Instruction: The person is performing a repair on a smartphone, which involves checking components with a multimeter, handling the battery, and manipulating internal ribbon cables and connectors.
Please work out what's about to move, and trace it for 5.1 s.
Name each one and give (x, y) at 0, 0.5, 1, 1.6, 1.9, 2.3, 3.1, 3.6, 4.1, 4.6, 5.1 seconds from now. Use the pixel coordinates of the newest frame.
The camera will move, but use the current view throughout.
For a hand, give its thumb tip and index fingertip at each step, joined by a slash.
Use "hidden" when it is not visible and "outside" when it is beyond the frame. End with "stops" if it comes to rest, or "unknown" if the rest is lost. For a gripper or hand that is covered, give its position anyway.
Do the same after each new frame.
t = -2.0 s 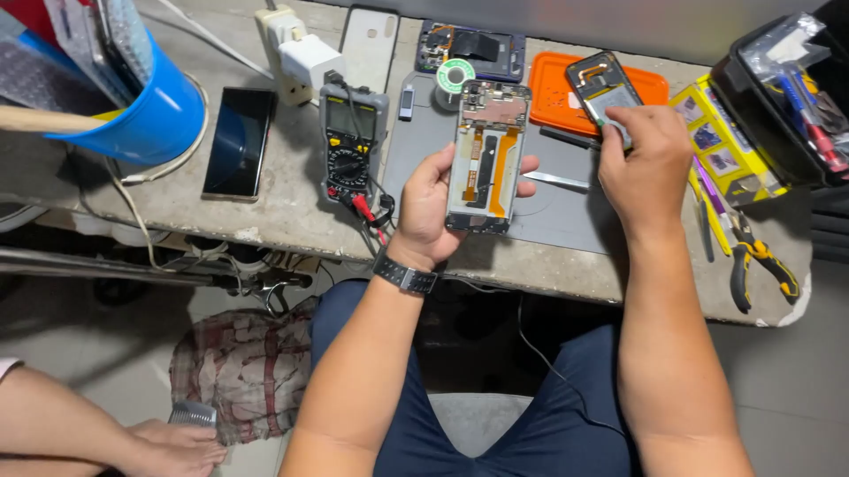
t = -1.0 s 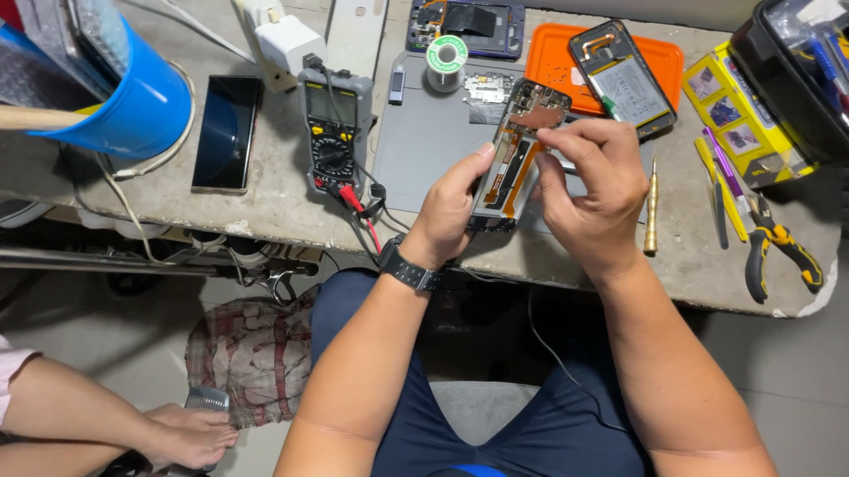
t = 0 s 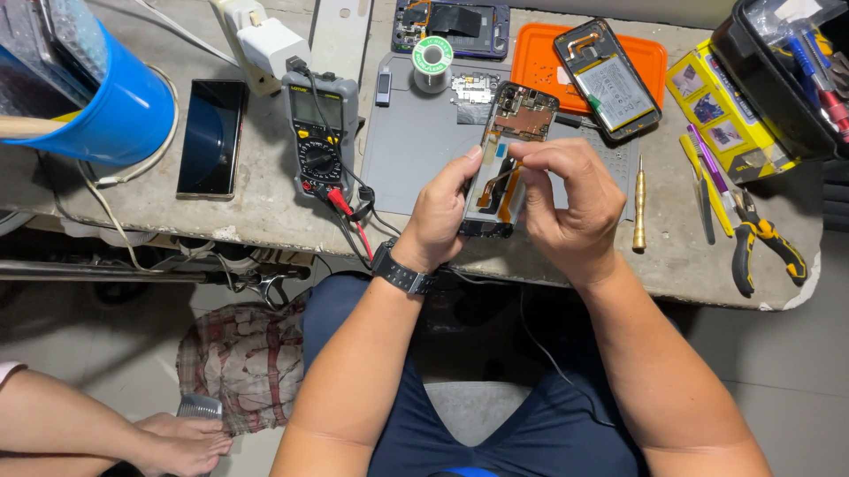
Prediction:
opened smartphone with orange ribbon cables: (509, 159) (505, 156) (496, 152) (461, 131) (466, 137) (500, 146) (507, 153) (486, 164) (463, 152) (478, 142) (470, 139)
silver metal tweezers: (706, 211) (706, 211) (706, 211) (706, 211) hidden hidden hidden (541, 157) (534, 184) (532, 163) (490, 206)
narrow blue adhesive backing strip: hidden hidden (475, 179) (463, 172) (456, 169) (490, 176) hidden hidden (441, 179) (457, 177) (449, 176)
small blue adhesive backing tab: (501, 150) (496, 147) (485, 138) (448, 121) (455, 130) (491, 138) (499, 143) (476, 147) (450, 137) (464, 134) (455, 131)
left hand: (475, 152)/(506, 144) (457, 151)/(487, 148) (448, 136)/(481, 141) (475, 168)/(473, 122) (473, 190)/(482, 130) (498, 199)/(519, 143) (510, 202)/(524, 149) (482, 201)/(505, 151) (461, 204)/(492, 135) (474, 202)/(485, 151) (464, 200)/(483, 138)
right hand: (521, 162)/(521, 162) (507, 168)/(517, 151) (502, 175)/(511, 162) (493, 236)/(496, 176) (606, 118)/(601, 111) (715, 160)/(707, 151) (657, 132)/(671, 123) (544, 161)/(540, 136) (564, 180)/(510, 132) (508, 168)/(500, 154) (470, 188)/(475, 188)

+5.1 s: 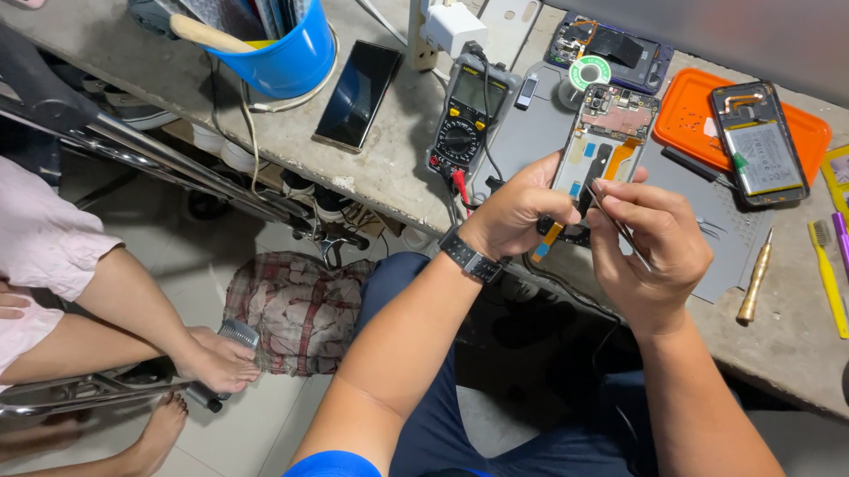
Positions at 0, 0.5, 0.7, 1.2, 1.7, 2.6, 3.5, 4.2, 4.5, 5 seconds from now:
opened smartphone with orange ribbon cables: (602, 162) (600, 158) (596, 159) (590, 159) (581, 165) (543, 158) (566, 160) (551, 159) stops
silver metal tweezers: (620, 228) (613, 237) (610, 233) (602, 236) (599, 249) (564, 249) (590, 245) (571, 245) (561, 246) (563, 244)
narrow blue adhesive backing strip: (576, 189) (573, 185) (571, 186) (567, 186) (557, 199) (531, 192) (548, 192) (536, 190) (531, 187) (525, 192)
small blue adhesive backing tab: (590, 150) (588, 147) (586, 148) (579, 146) (569, 159) (535, 153) (556, 152) (540, 149) (535, 147) (533, 154)
left hand: (576, 217)/(614, 164) (577, 217)/(622, 156) (573, 219)/(624, 153) (563, 220)/(612, 152) (556, 233)/(601, 164) (549, 216)/(567, 157) (552, 226)/(591, 152) (543, 224)/(573, 148) (533, 223)/(567, 147) (536, 227)/(565, 150)
right hand: (596, 206)/(608, 207) (581, 207)/(592, 218) (579, 206)/(587, 218) (576, 204)/(579, 219) (566, 220)/(575, 232) (537, 221)/(541, 235) (560, 214)/(566, 227) (545, 214)/(550, 224) (540, 213)/(540, 223) (533, 214)/(540, 224)

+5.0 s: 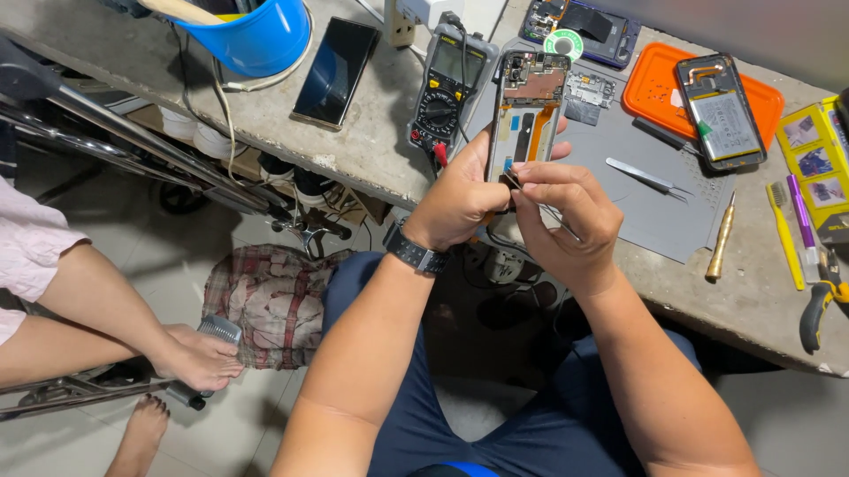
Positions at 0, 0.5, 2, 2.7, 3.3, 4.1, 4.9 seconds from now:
opened smartphone with orange ribbon cables: (525, 130) (523, 129) (570, 123) (601, 136) (584, 136) (587, 137) (603, 167)
silver metal tweezers: (547, 209) (540, 214) (831, 201) (814, 218) (847, 196) (824, 189) (643, 201)
narrow blue adhesive backing strip: (508, 163) (510, 160) (780, 182) (772, 219) (766, 253) hidden hidden
small blue adhesive backing tab: (515, 125) (514, 118) (562, 112) (594, 126) (577, 125) (582, 126) (588, 158)
left hand: (520, 197)/(545, 119) (518, 195)/(545, 117) (549, 197)/(596, 108) (573, 206)/(626, 126) (558, 208)/(611, 127) (561, 208)/(614, 130) (574, 214)/(601, 170)
right hand: (516, 183)/(524, 191) (520, 181)/(522, 192) (797, 179)/(805, 185) (783, 221)/(781, 212) (812, 198)/(810, 209) (792, 184)/(787, 182) (612, 188)/(626, 181)

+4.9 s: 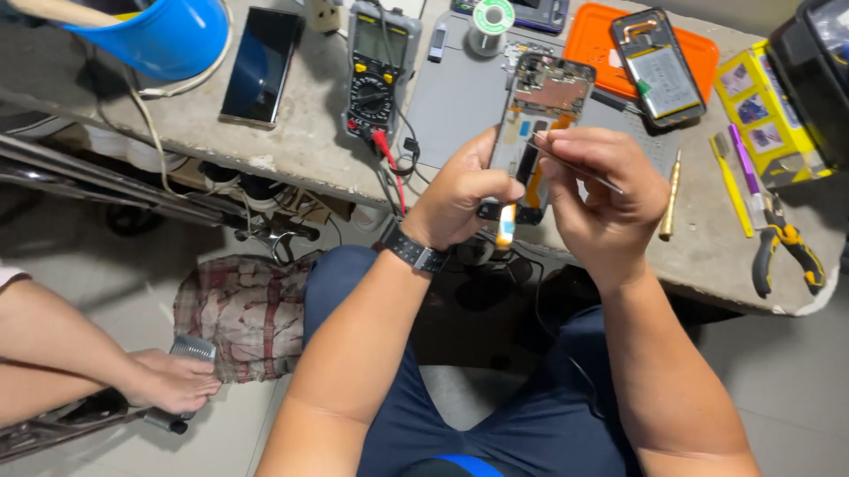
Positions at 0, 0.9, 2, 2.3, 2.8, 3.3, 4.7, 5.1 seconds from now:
opened smartphone with orange ribbon cables: (541, 136) (470, 132) (457, 129) (464, 128) (467, 127) (472, 133) (491, 136) (483, 136)
silver metal tweezers: (578, 167) (495, 173) (479, 178) (489, 186) (490, 200) (497, 200) (537, 181) (522, 185)
small blue adhesive backing tab: (525, 129) (456, 130) (444, 127) (450, 124) (456, 126) (461, 130) (479, 130) (472, 129)
left hand: (519, 188)/(541, 140) (461, 145)/(476, 127) (449, 138)/(474, 114) (452, 142)/(479, 115) (452, 140)/(472, 140) (456, 145)/(477, 138) (483, 146)/(499, 140) (480, 154)/(496, 137)
right hand: (548, 157)/(559, 149) (454, 153)/(467, 160) (448, 163)/(454, 163) (461, 154)/(459, 163) (458, 152)/(453, 167) (463, 158)/(462, 171) (499, 148)/(503, 153) (488, 155)/(490, 162)

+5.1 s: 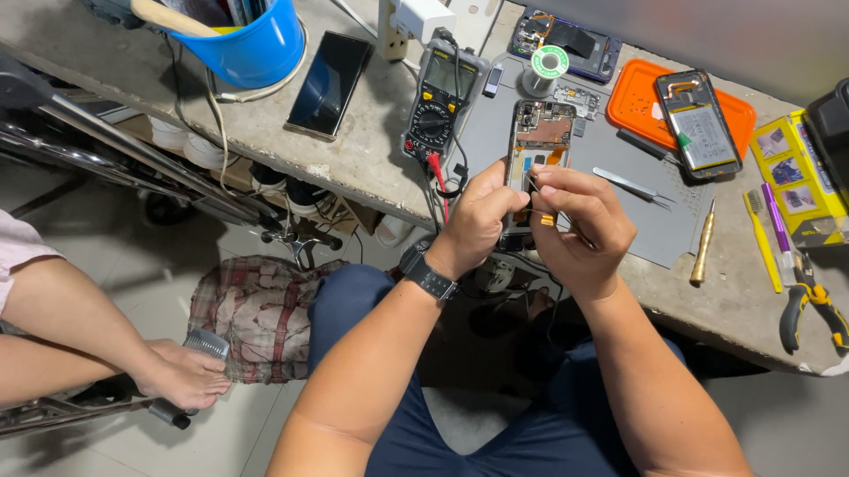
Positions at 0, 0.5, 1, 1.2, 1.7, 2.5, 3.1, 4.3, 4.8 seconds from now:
opened smartphone with orange ribbon cables: (536, 171) (534, 172) (524, 173) (531, 175) (540, 175) (540, 174) (531, 175) (628, 177) (619, 180)
silver metal tweezers: (568, 220) (566, 220) (568, 206) (589, 200) (570, 205) (576, 205) (606, 195) (769, 246) (783, 230)
small blue adhesive backing tab: (527, 163) (524, 163) (517, 163) (522, 164) (530, 164) (532, 163) (553, 160) (744, 226) (744, 226)
left hand: (530, 187)/(548, 173) (527, 189)/(544, 177) (511, 193)/(531, 174) (512, 198)/(535, 168) (526, 190)/(553, 159) (523, 194)/(549, 168) (519, 194)/(545, 161) (611, 193)/(647, 170) (603, 195)/(634, 170)
right hand: (537, 189)/(540, 195) (538, 184)/(534, 191) (535, 179)/(536, 184) (549, 179)/(557, 180) (545, 182)/(545, 186) (555, 179)/(546, 182) (572, 177)/(578, 178) (753, 244)/(755, 230) (757, 219)/(768, 210)

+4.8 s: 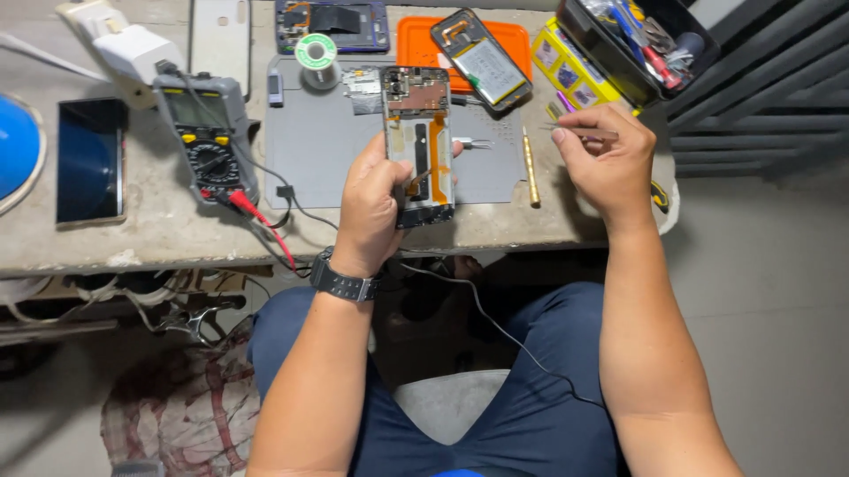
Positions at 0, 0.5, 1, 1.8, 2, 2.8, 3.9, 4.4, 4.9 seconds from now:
opened smartphone with orange ribbon cables: (418, 146) (367, 162) (340, 167) (368, 166) (371, 165) (368, 167) (363, 172) (341, 162) (374, 148)
silver metal tweezers: (581, 130) (460, 156) (437, 156) (448, 160) (450, 161) (443, 167) (434, 173) (447, 176) (447, 176)
left hand: (410, 167)/(429, 130) (360, 174)/(376, 138) (322, 143)/(325, 118) (329, 141)/(359, 123) (332, 140)/(363, 125) (333, 141)/(357, 127) (355, 158)/(355, 132) (309, 146)/(338, 111) (332, 130)/(388, 109)
right hand: (560, 128)/(563, 117) (435, 164)/(435, 151) (422, 160)/(417, 147) (437, 162)/(432, 148) (441, 165)/(438, 153) (450, 176)/(448, 170) (444, 173)/(440, 163) (513, 101)/(497, 101) (562, 110)/(549, 103)

